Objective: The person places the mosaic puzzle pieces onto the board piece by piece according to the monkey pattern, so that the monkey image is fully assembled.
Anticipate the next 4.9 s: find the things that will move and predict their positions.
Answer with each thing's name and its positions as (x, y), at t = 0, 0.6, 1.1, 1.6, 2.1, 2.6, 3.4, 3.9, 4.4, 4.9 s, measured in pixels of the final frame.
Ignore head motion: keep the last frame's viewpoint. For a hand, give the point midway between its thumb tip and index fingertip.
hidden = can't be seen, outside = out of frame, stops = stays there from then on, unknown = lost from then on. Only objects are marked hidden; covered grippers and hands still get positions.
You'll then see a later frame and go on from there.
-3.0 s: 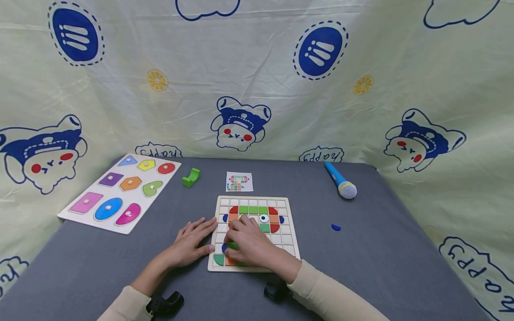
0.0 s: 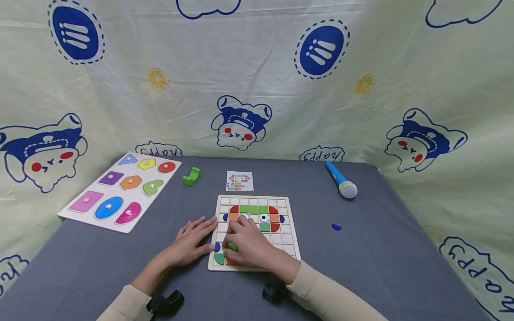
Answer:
blue semicircle puzzle piece: (337, 226) (337, 226) (337, 226) (337, 226) (333, 223) (311, 222) (239, 233) (226, 234) (222, 236) (221, 237)
right hand: (234, 247) (291, 233) (339, 234) (347, 233) (339, 223) (317, 223) (246, 234) (233, 234) (234, 234) (233, 240)

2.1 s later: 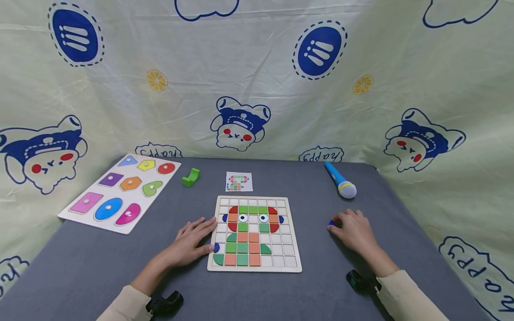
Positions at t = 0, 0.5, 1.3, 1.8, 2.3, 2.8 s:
blue semicircle puzzle piece: (332, 223) (310, 222) (238, 234) (224, 234) (221, 237) (220, 237)
right hand: (338, 223) (316, 223) (245, 234) (232, 234) (233, 235) (232, 240)

